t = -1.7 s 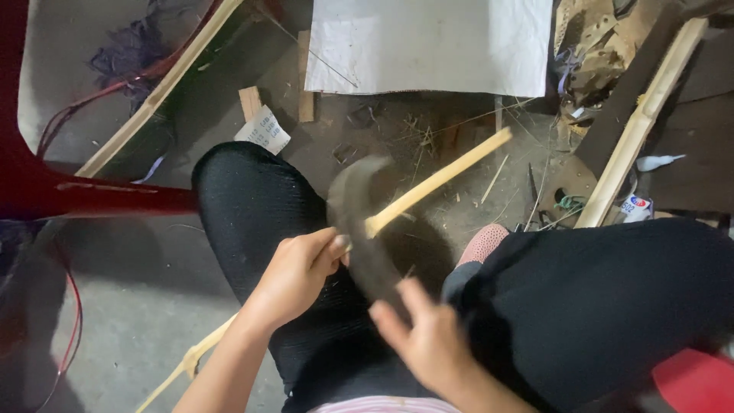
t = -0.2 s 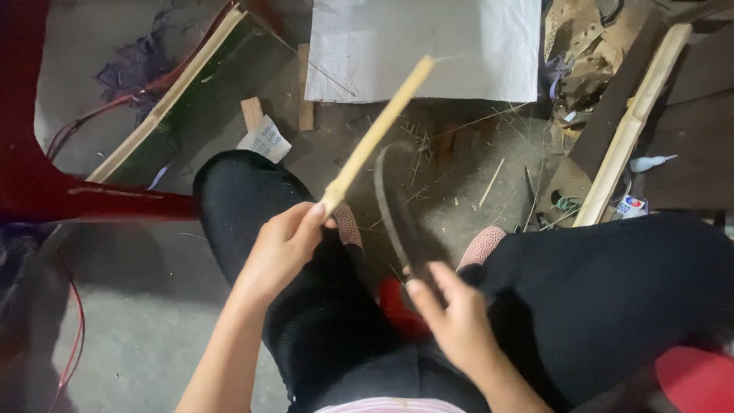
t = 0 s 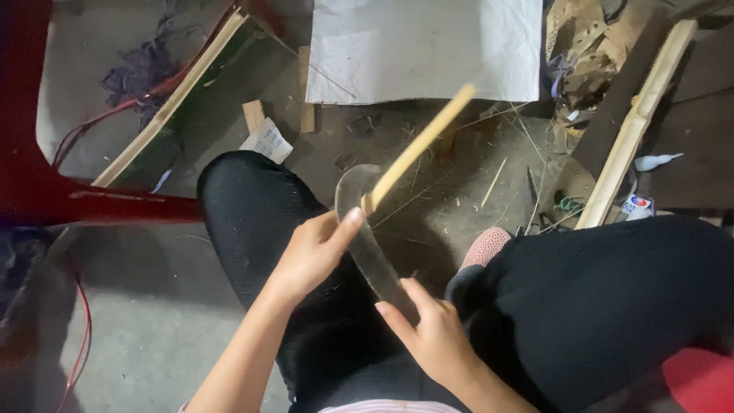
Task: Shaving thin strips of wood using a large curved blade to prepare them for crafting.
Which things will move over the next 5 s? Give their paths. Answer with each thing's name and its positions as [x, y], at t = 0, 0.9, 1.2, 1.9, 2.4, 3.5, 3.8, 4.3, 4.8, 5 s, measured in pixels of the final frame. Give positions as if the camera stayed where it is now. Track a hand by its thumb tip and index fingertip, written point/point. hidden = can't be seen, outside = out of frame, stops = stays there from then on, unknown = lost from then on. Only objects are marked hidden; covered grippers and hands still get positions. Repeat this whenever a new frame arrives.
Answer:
large curved blade: [378, 266] [380, 242] [358, 258] [374, 250] [379, 250] [374, 259] [371, 264] [380, 257] [386, 249] [379, 256]
long thin bamboo strip: [356, 216] [345, 219] [336, 220] [314, 240] [312, 245] [324, 244] [334, 246] [323, 252] [309, 252] [308, 252]
left hand: [357, 214]/[354, 244] [336, 229]/[348, 217] [327, 236]/[341, 210] [324, 243]/[331, 237] [328, 241]/[333, 235] [334, 255]/[354, 246] [338, 257]/[355, 246] [330, 259]/[345, 248] [308, 262]/[323, 256] [305, 262]/[318, 257]
right hand: [384, 311]/[392, 292] [398, 309]/[399, 288] [376, 315]/[389, 301] [391, 305]/[402, 297] [399, 310]/[410, 304] [398, 316]/[414, 307] [403, 312]/[421, 306] [413, 304]/[428, 308] [424, 294]/[433, 303] [418, 305]/[426, 295]

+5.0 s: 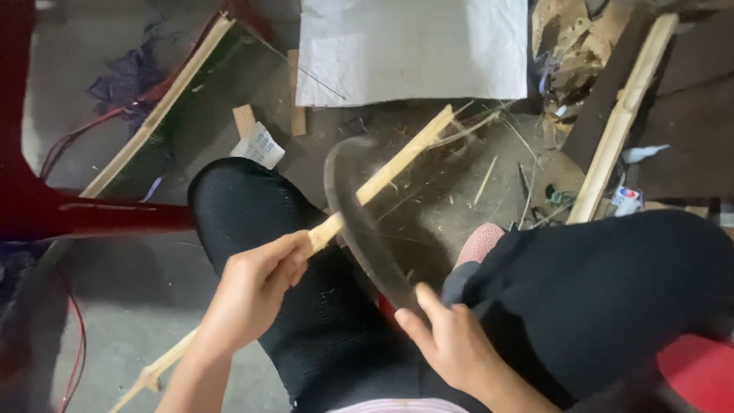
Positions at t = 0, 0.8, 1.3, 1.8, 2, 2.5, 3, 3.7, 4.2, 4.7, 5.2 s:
large curved blade: [373, 255] [403, 245] [474, 206] [501, 204] [505, 201] [493, 206] [559, 189] [522, 194] [467, 213] [446, 223] [383, 244]
long thin bamboo strip: [300, 252] [299, 256] [260, 277] [301, 264] [312, 282] [308, 294] [211, 298] [300, 233] [304, 245] [313, 241] [325, 245]
left hand: [298, 263]/[311, 257] [298, 268]/[313, 261] [258, 284]/[273, 279] [298, 264]/[326, 255] [308, 281]/[337, 278] [303, 292]/[326, 300] [204, 302]/[230, 312] [309, 210]/[328, 189] [317, 212]/[331, 191] [317, 208]/[337, 198] [338, 211]/[352, 215]
right hand: [412, 303]/[420, 292] [423, 292]/[428, 285] [474, 229]/[468, 251] [506, 245]/[496, 209] [495, 246]/[503, 188] [477, 243]/[479, 257] [529, 231]/[540, 252] [497, 225]/[494, 196] [453, 244]/[444, 226] [431, 262]/[430, 239] [397, 288]/[408, 282]

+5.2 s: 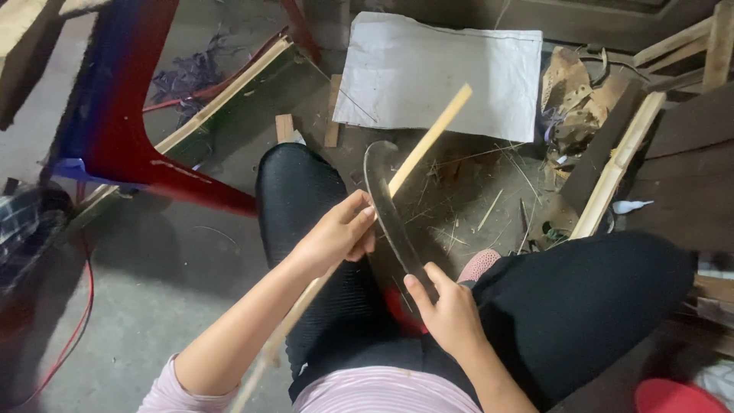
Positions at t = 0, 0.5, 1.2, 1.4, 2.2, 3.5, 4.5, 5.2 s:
large curved blade: [401, 243] [383, 249] [387, 243] [472, 214] [401, 238] [444, 221] [476, 227] [401, 236]
long thin bamboo strip: [356, 235] [348, 232] [339, 228] [299, 247] [354, 219] [340, 267] [343, 216] [362, 216]
left hand: [371, 208]/[380, 213] [357, 224]/[368, 230] [340, 228]/[347, 247] [299, 245]/[306, 264] [379, 204]/[373, 222] [358, 258]/[354, 276] [348, 195]/[367, 195] [377, 203]/[384, 216]
right hand: [411, 281]/[418, 279] [402, 290]/[412, 287] [414, 282]/[421, 292] [474, 236]/[468, 262] [416, 281]/[425, 284] [448, 246]/[452, 257] [490, 235]/[477, 272] [415, 281]/[427, 283]

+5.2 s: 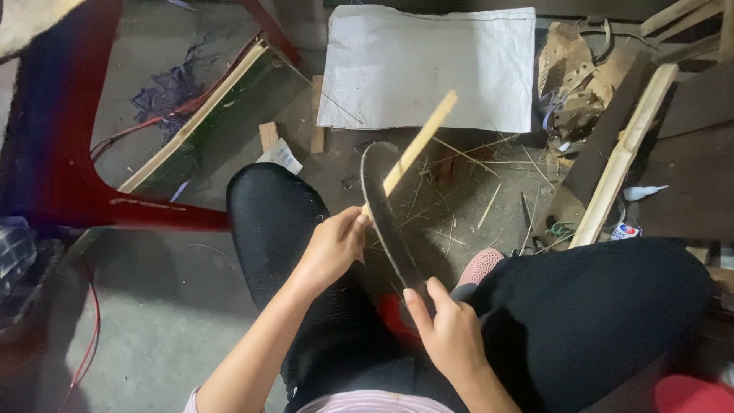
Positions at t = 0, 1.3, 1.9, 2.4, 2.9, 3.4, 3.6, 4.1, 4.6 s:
large curved blade: [396, 247] [452, 217] [504, 244] [434, 239] [462, 244] [443, 254] [445, 253] [485, 274] [521, 270]
long thin bamboo strip: [350, 229] [305, 261] [326, 241] [370, 253] [367, 239] [391, 268] [393, 278] [400, 318] [419, 307]
left hand: [365, 216]/[374, 228] [319, 270]/[311, 255] [332, 226]/[342, 226] [377, 232]/[395, 238] [381, 234]/[391, 216] [407, 274]/[416, 246] [411, 284]/[415, 258] [380, 353]/[371, 334] [380, 347]/[380, 351]
right hand: [411, 296]/[425, 296] [464, 240]/[458, 282] [506, 289]/[491, 314] [451, 280]/[445, 297] [476, 271]/[446, 258] [462, 281]/[439, 251] [469, 280]/[438, 253] [509, 292]/[460, 259] [549, 291]/[496, 247]

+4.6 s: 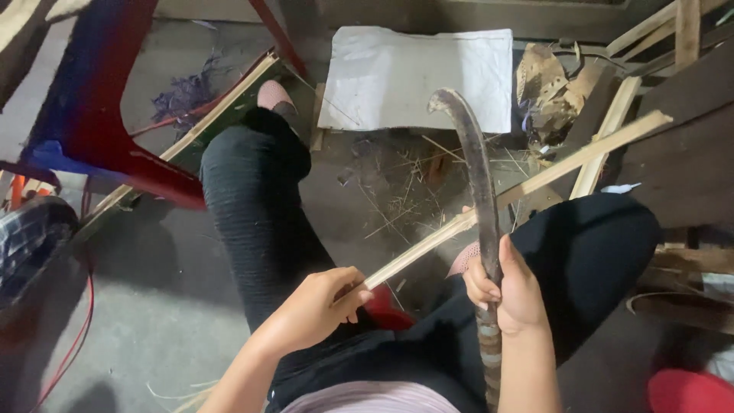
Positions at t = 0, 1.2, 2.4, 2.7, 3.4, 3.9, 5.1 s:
large curved blade: [487, 224] [440, 221] [397, 227] [386, 228] [358, 257] [431, 214] [401, 223]
long thin bamboo strip: [401, 262] [398, 236] [363, 206] [361, 205] [373, 200] [364, 204] [371, 201]
left hand: [366, 296]/[365, 302] [349, 250]/[348, 264] [315, 246]/[321, 242] [320, 234]/[324, 236] [310, 248]/[318, 238] [313, 249]/[320, 243] [315, 243]/[323, 239]
right hand: [509, 236]/[468, 209] [452, 228]/[426, 208] [403, 281]/[412, 256] [399, 288]/[407, 256] [395, 294]/[407, 259] [425, 262]/[436, 244] [422, 273]/[429, 262]

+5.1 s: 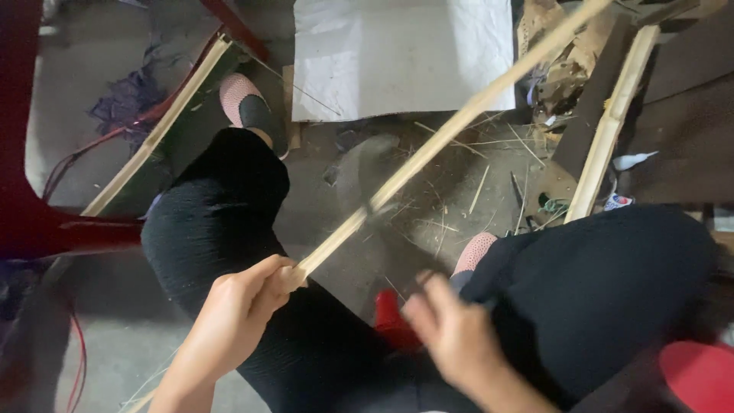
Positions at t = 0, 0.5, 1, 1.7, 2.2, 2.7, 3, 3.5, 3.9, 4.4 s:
large curved blade: [390, 241] [420, 232] [471, 215] [356, 277] [519, 226] [415, 242] [403, 242] [396, 253] [378, 254] [370, 247]
long thin bamboo strip: [350, 227] [338, 243] [343, 241] [353, 222] [326, 258] [354, 268] [360, 267] [359, 276] [353, 275] [335, 232]
left hand: [287, 292]/[297, 285] [269, 304]/[283, 304] [290, 280]/[299, 288] [293, 284]/[304, 270] [252, 334]/[262, 332] [292, 344]/[294, 346] [298, 355]/[297, 352] [282, 354]/[280, 354] [327, 324]/[313, 259] [323, 254]/[332, 262]
right hand: [419, 300]/[427, 283] [427, 284]/[437, 270] [473, 266]/[464, 245] [397, 323]/[410, 294] [521, 258]/[502, 233] [435, 266]/[405, 234] [433, 275]/[398, 241] [425, 287]/[391, 252] [402, 291]/[380, 258] [384, 293]/[392, 272]

